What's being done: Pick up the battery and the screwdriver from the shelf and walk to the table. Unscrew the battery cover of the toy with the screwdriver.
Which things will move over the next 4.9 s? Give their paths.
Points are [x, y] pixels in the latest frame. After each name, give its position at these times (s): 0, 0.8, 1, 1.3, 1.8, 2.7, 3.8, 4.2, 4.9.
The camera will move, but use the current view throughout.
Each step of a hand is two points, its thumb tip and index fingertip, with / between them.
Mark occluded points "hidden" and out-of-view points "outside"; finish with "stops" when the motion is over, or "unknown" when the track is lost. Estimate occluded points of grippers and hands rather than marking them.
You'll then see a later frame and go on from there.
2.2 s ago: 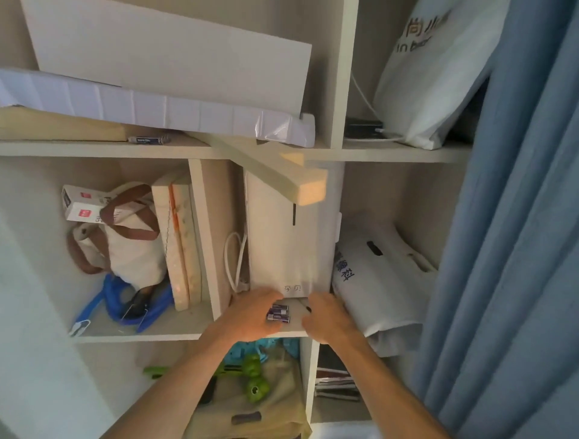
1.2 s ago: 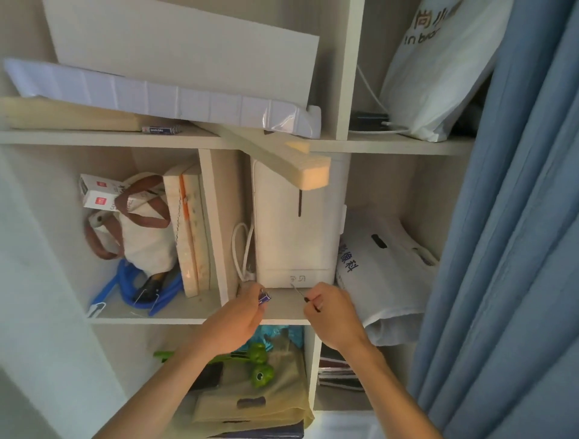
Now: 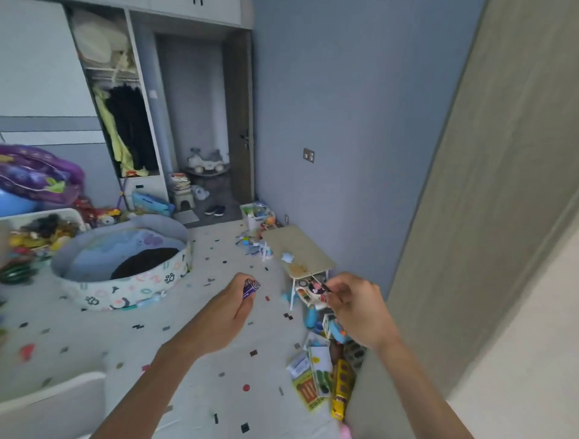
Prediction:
small black screwdriver: [324, 287] [255, 186] [246, 175] [248, 161] [289, 167] [313, 249] [310, 258] [295, 253] [290, 252]
dark purple battery: [249, 284] [221, 179] [215, 166] [223, 152] [275, 157] [306, 248] [307, 258] [299, 251] [299, 251]
dark purple battery: [252, 287] [222, 180] [216, 167] [223, 153] [276, 157] [305, 249] [306, 259] [299, 253] [299, 253]
dark purple battery: [252, 291] [222, 182] [216, 168] [224, 154] [276, 158] [305, 250] [305, 260] [299, 254] [299, 254]
left hand: [252, 292]/[256, 292] [223, 181]/[224, 181] [216, 167]/[217, 168] [224, 154]/[224, 155] [274, 158]/[276, 158] [303, 246]/[305, 249] [304, 258]/[311, 257] [282, 254]/[292, 253] [284, 256]/[291, 251]
right hand: [332, 295]/[330, 298] [256, 188]/[254, 185] [247, 175]/[245, 173] [247, 162]/[247, 160] [289, 168]/[288, 166] [312, 250]/[313, 248] [309, 260]/[308, 258] [295, 253]/[295, 252] [290, 252]/[290, 251]

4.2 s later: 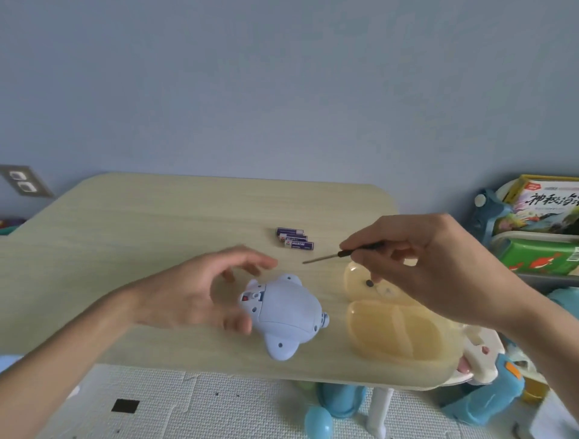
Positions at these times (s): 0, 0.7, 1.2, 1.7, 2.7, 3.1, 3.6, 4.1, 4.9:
small black screwdriver: [342, 253] [299, 273] [290, 281] [291, 278] [300, 287] [295, 291] [298, 287] [266, 250] [224, 261]
light blue plastic toy: [285, 315] [276, 304] [276, 302] [275, 302] [285, 306] [283, 307] [284, 308] [248, 311] [240, 312]
left hand: [259, 331]/[278, 267] [263, 322]/[270, 265] [261, 318]/[280, 267] [263, 317]/[273, 265] [275, 315]/[281, 265] [273, 315]/[281, 266] [272, 318]/[282, 272] [235, 323]/[244, 271] [223, 321]/[235, 276]
right hand: [359, 253]/[346, 250] [319, 276]/[311, 268] [297, 277]/[301, 279] [320, 271]/[303, 277] [304, 287]/[300, 292] [310, 284]/[320, 294] [311, 283]/[309, 293] [275, 237]/[271, 247] [241, 287]/[233, 272]

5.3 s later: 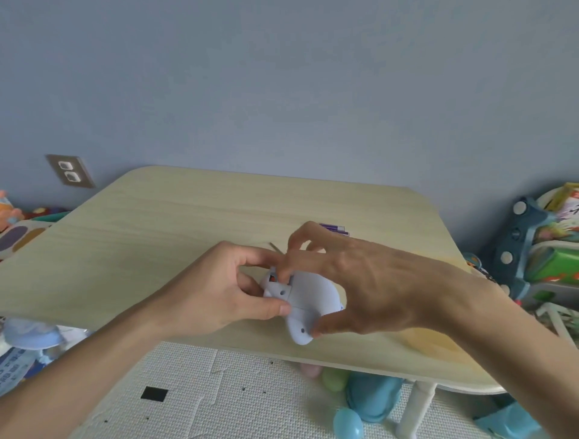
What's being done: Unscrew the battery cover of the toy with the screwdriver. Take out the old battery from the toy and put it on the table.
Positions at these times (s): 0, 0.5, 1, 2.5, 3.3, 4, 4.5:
light blue plastic toy: [303, 300] [306, 297] [304, 295] [314, 296] [318, 299] [302, 300] [399, 209]
light blue battery cover: [314, 293] [318, 289] [353, 219] [386, 236] stops
orange battery: hidden hidden [310, 280] [310, 280] [306, 281] [299, 273] [399, 246]
left hand: [292, 304]/[298, 268] [299, 301]/[300, 273] [294, 308]/[296, 256] [305, 321]/[314, 275] [346, 332]/[322, 282] [304, 279]/[307, 267] [400, 265]/[409, 244]
right hand: [307, 333]/[274, 282] [308, 328]/[289, 279] [351, 247]/[350, 202] [326, 328]/[306, 261] [331, 323]/[313, 278] [327, 307]/[312, 264] [429, 229]/[422, 189]

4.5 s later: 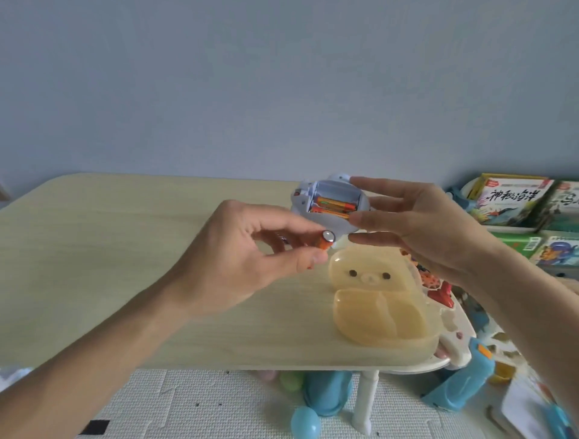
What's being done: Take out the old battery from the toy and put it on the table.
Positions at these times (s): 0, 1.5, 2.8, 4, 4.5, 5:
light blue plastic toy: [329, 205] [261, 289] [261, 295] [266, 292] stops
orange battery: [325, 241] hidden hidden hidden hidden [365, 318]
orange battery: [336, 204] [336, 204] [270, 291] [278, 267] [349, 301] [354, 303]
left hand: [322, 259]/[328, 238] [244, 313]/[262, 249] [242, 314]/[265, 262] [243, 311]/[260, 257] stops
right hand: [356, 222]/[350, 184] [270, 324]/[249, 282] [256, 298]/[249, 291] [274, 273]/[282, 264] [354, 313]/[349, 303] [345, 313]/[348, 300]

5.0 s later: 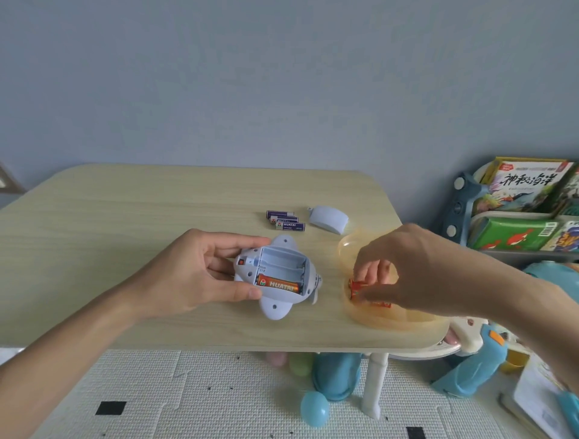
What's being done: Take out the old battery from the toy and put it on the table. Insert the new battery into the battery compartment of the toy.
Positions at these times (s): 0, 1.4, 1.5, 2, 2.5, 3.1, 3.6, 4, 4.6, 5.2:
light blue plastic toy: [278, 275] [282, 270] [281, 269] [271, 267] [271, 251] [317, 205] [320, 209] [303, 229] [269, 273] [275, 277]
orange battery: [362, 287] hidden hidden hidden [372, 297] stops
orange battery: [279, 284] [279, 284] [274, 277] [266, 264] [259, 242] [382, 296] [379, 287] [369, 286] stops
left hand: [252, 296]/[267, 241] [300, 311]/[292, 280] [299, 307]/[289, 279] [279, 269]/[268, 257] [265, 253]/[274, 243] [383, 302]/[387, 288] [377, 303]/[379, 289] [280, 246]/[275, 188] [249, 301]/[257, 243] [252, 300]/[260, 244]
right hand: [353, 296]/[357, 284] [287, 296]/[272, 255] [284, 294]/[271, 256] [278, 292]/[257, 252] [280, 274]/[268, 217] [327, 229]/[327, 179] [334, 232]/[332, 182] [320, 253]/[309, 196] [292, 290]/[270, 238] [275, 210]/[268, 205]

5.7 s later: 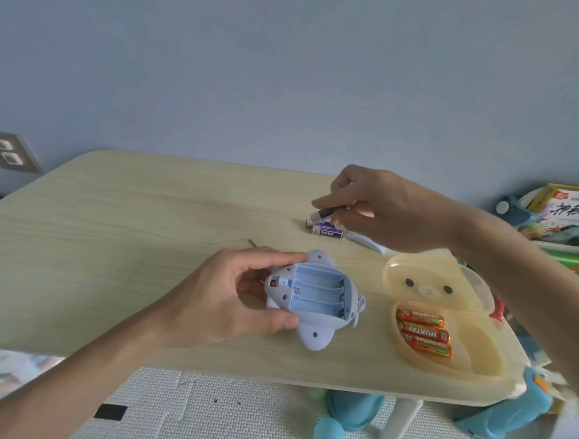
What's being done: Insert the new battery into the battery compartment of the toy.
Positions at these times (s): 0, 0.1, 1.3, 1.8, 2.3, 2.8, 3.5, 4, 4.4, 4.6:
dark purple battery: [325, 215] [323, 229] [314, 277] stops
dark purple battery: [314, 224] [314, 224] [314, 224] [314, 224] [320, 180] [322, 172] [327, 283] [314, 287] [307, 285] [314, 286]
right hand: [339, 208]/[315, 205] [345, 216]/[314, 219] [318, 269]/[307, 258] [322, 272]/[307, 273] [324, 178]/[317, 170] [328, 175]/[317, 168] [333, 288]/[325, 271] [327, 287]/[324, 285] [317, 289]/[319, 290] [320, 260]/[320, 253]

